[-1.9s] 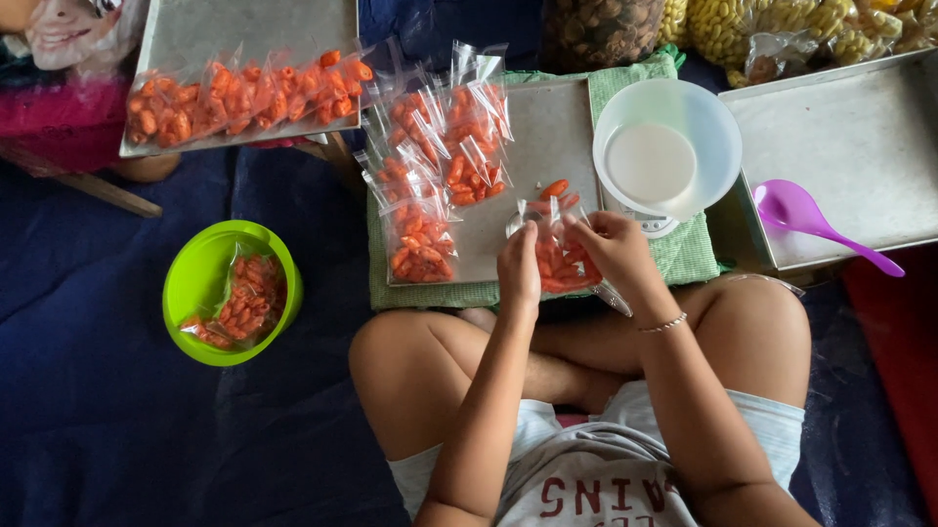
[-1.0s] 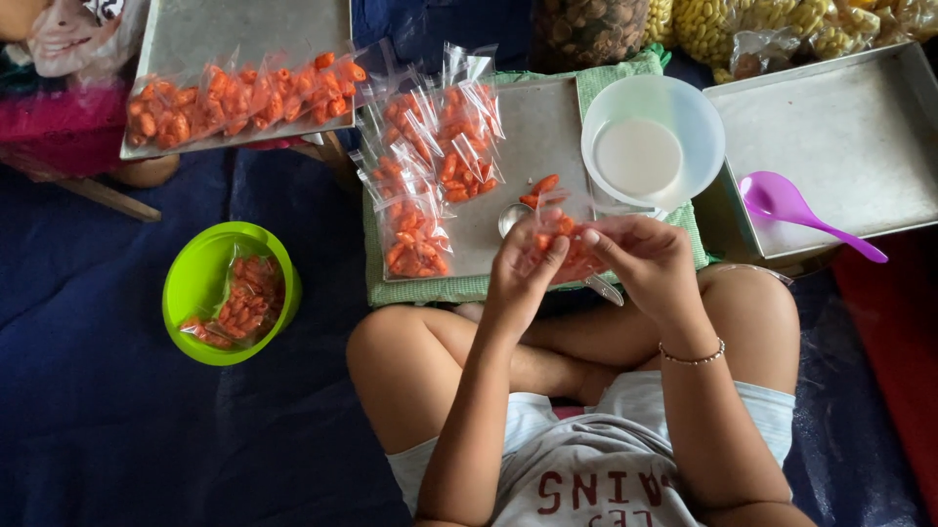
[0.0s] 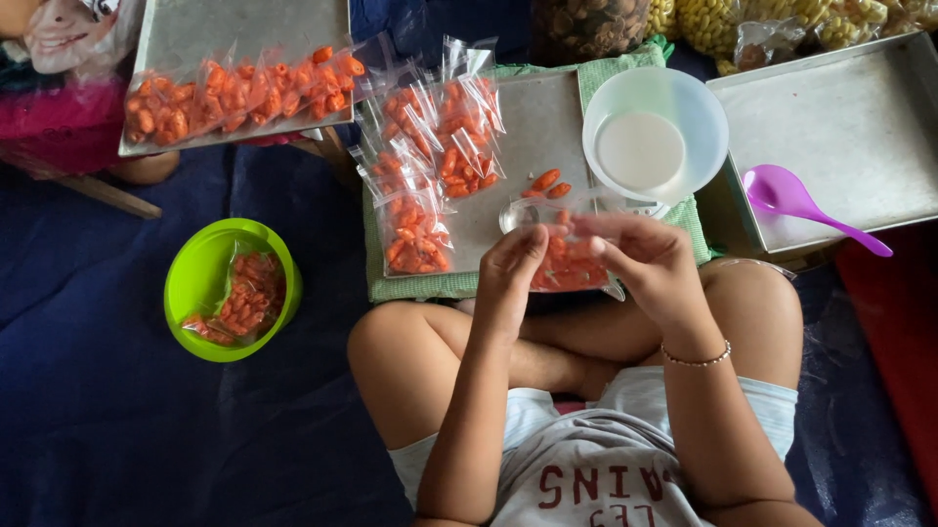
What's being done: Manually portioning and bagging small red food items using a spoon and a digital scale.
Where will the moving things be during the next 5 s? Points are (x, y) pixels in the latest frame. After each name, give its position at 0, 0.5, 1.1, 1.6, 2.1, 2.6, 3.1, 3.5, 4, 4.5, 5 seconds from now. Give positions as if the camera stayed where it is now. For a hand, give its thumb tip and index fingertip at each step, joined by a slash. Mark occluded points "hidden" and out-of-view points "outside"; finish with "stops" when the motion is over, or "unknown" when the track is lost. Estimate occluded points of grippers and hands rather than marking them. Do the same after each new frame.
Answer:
clear bag of red snacks: (567, 255) (570, 253) (564, 258) (656, 136) (643, 141) (643, 141) (643, 141) (643, 141) (659, 135) (600, 287) (591, 302)
left hand: (547, 233)/(557, 230) (554, 242)/(548, 224) (536, 228)/(546, 226) (516, 256)/(515, 240) (517, 266)/(515, 254) (516, 265)/(516, 253) (517, 265)/(516, 254) (519, 268)/(517, 256) (521, 267)/(520, 259) (556, 246)/(564, 220) (579, 281)/(583, 255)
right hand: (581, 241)/(582, 219) (588, 241)/(594, 220) (595, 244)/(590, 231) (691, 96)/(689, 109) (702, 111)/(746, 80) (795, 158)/(846, 124) (787, 179)/(828, 148) (693, 134)/(694, 128) (683, 121)/(685, 114) (649, 260)/(647, 263) (588, 263)/(585, 248)

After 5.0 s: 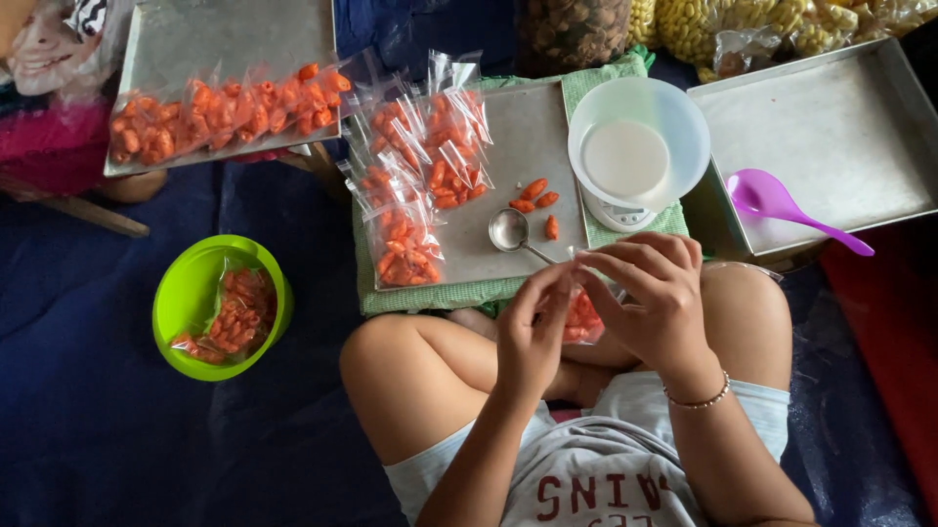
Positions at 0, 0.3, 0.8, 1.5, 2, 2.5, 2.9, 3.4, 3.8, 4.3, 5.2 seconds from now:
clear bag of red snacks: (583, 309) (583, 312) (586, 316) (580, 318) (565, 316) (580, 316) (574, 314) (543, 307) (527, 303) (526, 302) (590, 314)
left hand: (571, 288)/(575, 262) (577, 295)/(593, 269) (580, 303)/(595, 278) (569, 299)/(580, 270) (547, 298)/(550, 268) (564, 297)/(578, 272) (551, 294)/(569, 273) (494, 288)/(495, 261) (475, 287)/(476, 261) (477, 287)/(475, 260) (548, 281)/(551, 254)
right hand: (579, 270)/(576, 256) (595, 273)/(597, 270) (602, 265)/(602, 275) (592, 274)/(591, 271) (706, 219)/(701, 217) (584, 273)/(589, 265) (653, 239)/(651, 239) (853, 213)/(834, 216) (831, 302)/(808, 326) (801, 349)/(821, 343) (632, 285)/(613, 275)

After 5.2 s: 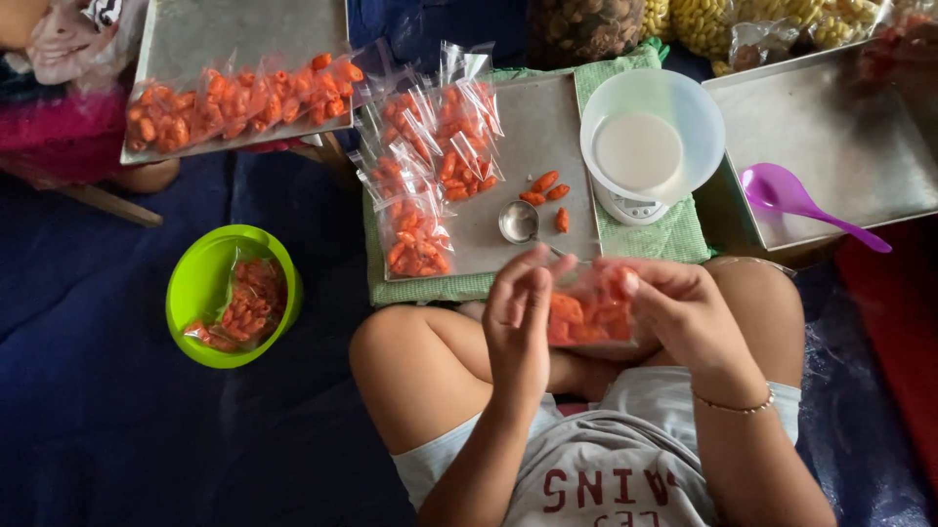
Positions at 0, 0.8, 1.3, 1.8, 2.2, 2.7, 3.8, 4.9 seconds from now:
clear bag of red snacks: (589, 310) (582, 308) (575, 306) (588, 330) (598, 344) (613, 356) (561, 346) (248, 302)
left hand: (546, 278)/(549, 250) (590, 295)/(567, 259) (556, 278)/(557, 263) (541, 308)/(553, 290) (538, 344)/(540, 348) (547, 356)/(548, 364) (517, 335)/(568, 353) (401, 253)/(374, 229)
right hand: (631, 281)/(612, 271) (584, 284)/(587, 264) (599, 275)/(592, 256) (628, 289)/(617, 277) (652, 298)/(638, 303) (658, 322)/(633, 301) (632, 336)/(624, 305) (650, 312)/(629, 277)

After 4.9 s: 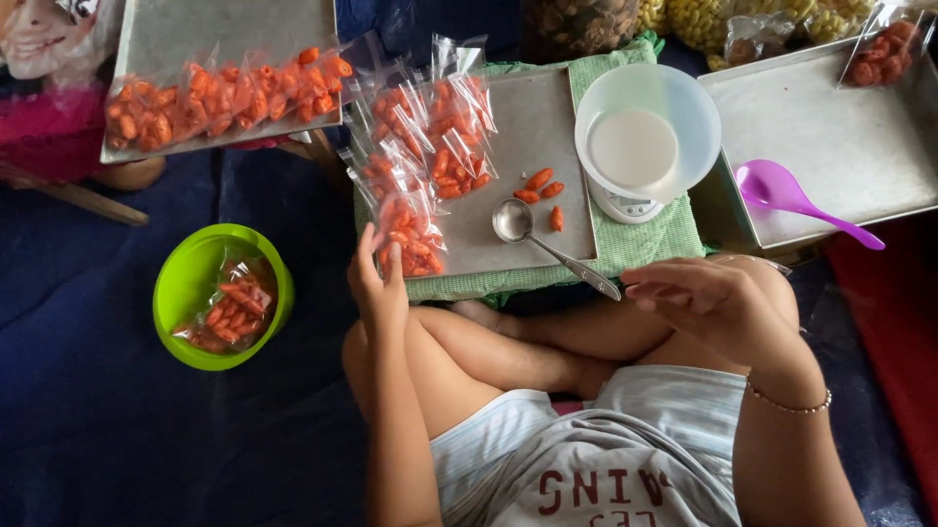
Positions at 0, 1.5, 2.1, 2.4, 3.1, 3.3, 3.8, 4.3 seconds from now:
clear bag of red snacks: (412, 242) (578, 336) (579, 348) (577, 347) (588, 333) (586, 329) (551, 319) (530, 314)
left hand: (399, 251)/(372, 227) (554, 288)/(565, 277) (580, 309)/(566, 287) (588, 317)/(576, 284) (592, 302)/(592, 291) (578, 303)/(580, 291) (512, 294)/(502, 262) (485, 290)/(477, 257)
right hand: (649, 313)/(629, 277) (607, 294)/(602, 287) (573, 284)/(574, 277) (581, 279)/(575, 277) (596, 262)/(592, 270) (629, 248)/(626, 254) (742, 230)/(734, 234) (802, 303)/(794, 301)

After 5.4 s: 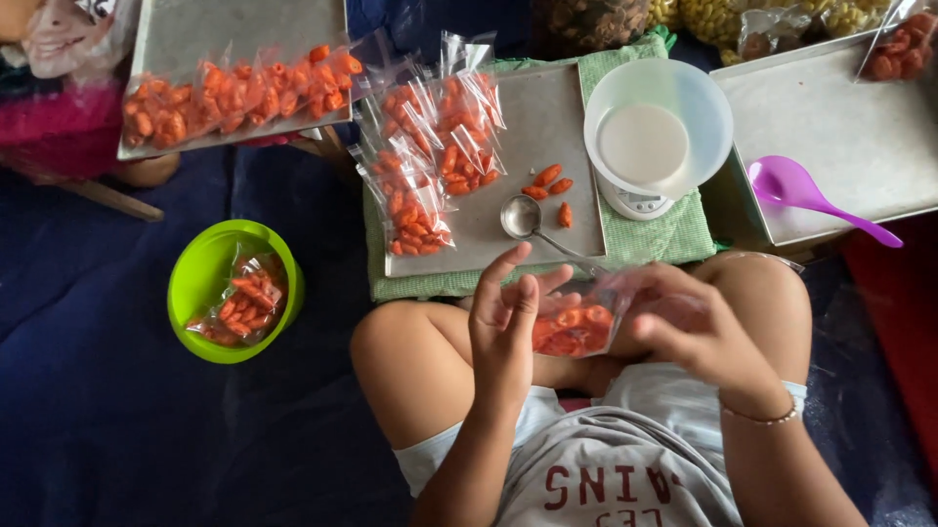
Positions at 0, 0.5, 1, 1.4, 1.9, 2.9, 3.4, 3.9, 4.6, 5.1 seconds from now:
clear bag of red snacks: (573, 321) (604, 322) (618, 338) (628, 358) (630, 362) (560, 281) (576, 296) (288, 274) (253, 289) (253, 289)
left hand: (530, 282)/(524, 245) (585, 302)/(592, 282) (556, 332)/(569, 308) (563, 382)/(582, 381) (556, 385)/(563, 389) (513, 244)/(539, 233) (577, 310)/(559, 302) (279, 263)/(273, 263) (353, 239)/(316, 216) (401, 230)/(366, 217)
right hand: (619, 331)/(604, 288) (628, 302)/(631, 283) (673, 306)/(659, 299) (686, 330)/(669, 337) (668, 379)/(660, 326) (598, 363)/(584, 357) (577, 331)/(589, 286) (796, 280)/(817, 263) (809, 370)/(806, 361) (825, 331)/(817, 313)

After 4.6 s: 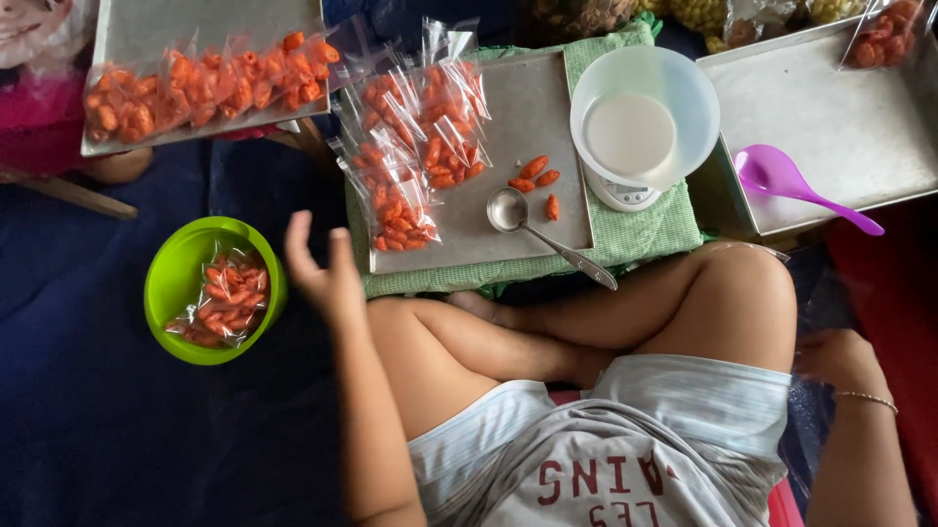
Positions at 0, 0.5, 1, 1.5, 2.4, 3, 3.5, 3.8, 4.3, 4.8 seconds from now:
clear bag of red snacks: (402, 218) (402, 218) (404, 213) (560, 308) (580, 338) (552, 327) (553, 329) (557, 334) (547, 336) (541, 334)
left hand: (341, 237)/(302, 214) (391, 228)/(355, 214) (377, 225)/(379, 212) (513, 285)/(520, 242) (558, 313)/(575, 270) (503, 310)/(502, 257) (503, 310)/(499, 254) (509, 312)/(502, 252) (501, 313)/(494, 252) (499, 315)/(490, 253)
right hand: (799, 363)/(796, 354) (816, 326)/(809, 308) (828, 265)/(848, 284) (591, 284)/(583, 278) (586, 260)/(580, 255) (841, 203)/(830, 189) (828, 368)/(875, 367) (842, 297)/(846, 301) (811, 336)/(824, 306) (819, 299)/(837, 287)

